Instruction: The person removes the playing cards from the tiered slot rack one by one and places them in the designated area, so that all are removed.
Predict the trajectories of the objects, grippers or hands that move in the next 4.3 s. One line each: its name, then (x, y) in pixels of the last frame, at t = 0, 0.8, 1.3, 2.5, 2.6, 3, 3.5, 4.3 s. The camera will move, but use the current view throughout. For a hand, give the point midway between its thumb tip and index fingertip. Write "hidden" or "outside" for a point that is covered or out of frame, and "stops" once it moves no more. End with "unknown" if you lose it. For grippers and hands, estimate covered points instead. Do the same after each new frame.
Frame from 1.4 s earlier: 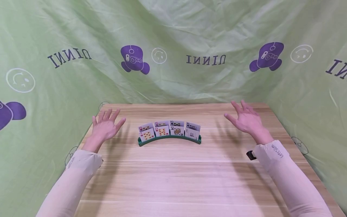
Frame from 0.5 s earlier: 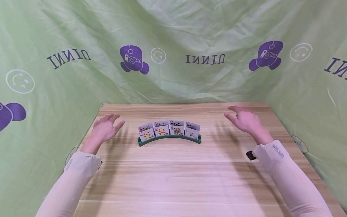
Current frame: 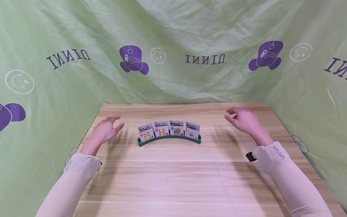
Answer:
left hand: (120, 120) (120, 125) (122, 129) (126, 136) (127, 136) (129, 138) (132, 140) (135, 142)
right hand: (227, 113) (226, 117) (224, 119) (218, 127) (218, 128) (215, 130) (213, 131) (208, 134)

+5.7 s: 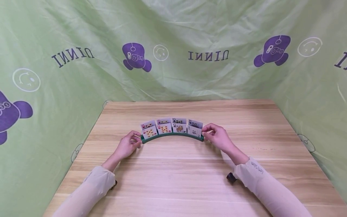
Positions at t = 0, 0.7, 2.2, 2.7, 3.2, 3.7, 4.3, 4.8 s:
joker playing card: (195, 131) (195, 132) (205, 136) (213, 133) (216, 129) (216, 126) stops
right hand: (203, 133) (201, 132) (212, 128) (221, 125) (224, 121) (223, 118) (220, 118) (220, 119)

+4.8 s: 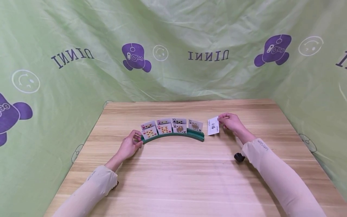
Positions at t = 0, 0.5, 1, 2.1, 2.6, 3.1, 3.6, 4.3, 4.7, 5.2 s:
right hand: (220, 119) (221, 119) (221, 119) (218, 120) (216, 121) (211, 123) (207, 125) (203, 126) (203, 125) (206, 119)

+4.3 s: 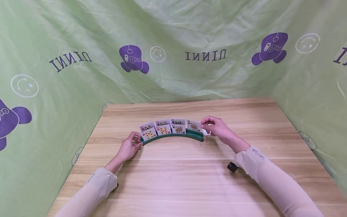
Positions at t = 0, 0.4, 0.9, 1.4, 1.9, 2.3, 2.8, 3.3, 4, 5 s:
king of spades playing card: (194, 126) (194, 126) (196, 122) (200, 122) (204, 120) (207, 120) (211, 120) (216, 120) (221, 122) (220, 125)
right hand: (202, 126) (202, 125) (205, 119) (208, 116) (212, 114) (214, 113) (218, 113) (222, 113) (227, 114) (226, 118)

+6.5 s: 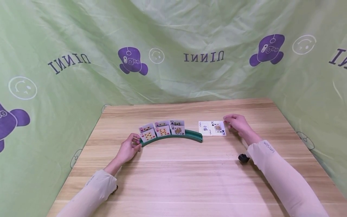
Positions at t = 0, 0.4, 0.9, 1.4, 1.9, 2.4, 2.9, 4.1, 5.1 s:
right hand: (225, 119) (221, 118) (215, 120) (209, 122) (202, 125) (196, 127) (192, 128) (184, 129) (186, 126)

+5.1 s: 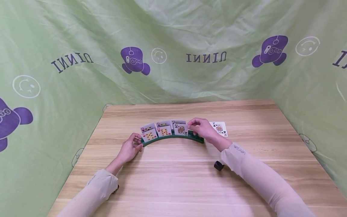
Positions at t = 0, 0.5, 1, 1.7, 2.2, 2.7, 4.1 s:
queen of clubs playing card: (181, 130) (185, 129) (189, 129) (199, 126) (203, 125) (209, 122) (225, 121)
right hand: (188, 127) (192, 125) (197, 124) (207, 120) (210, 118) (215, 116) (231, 114)

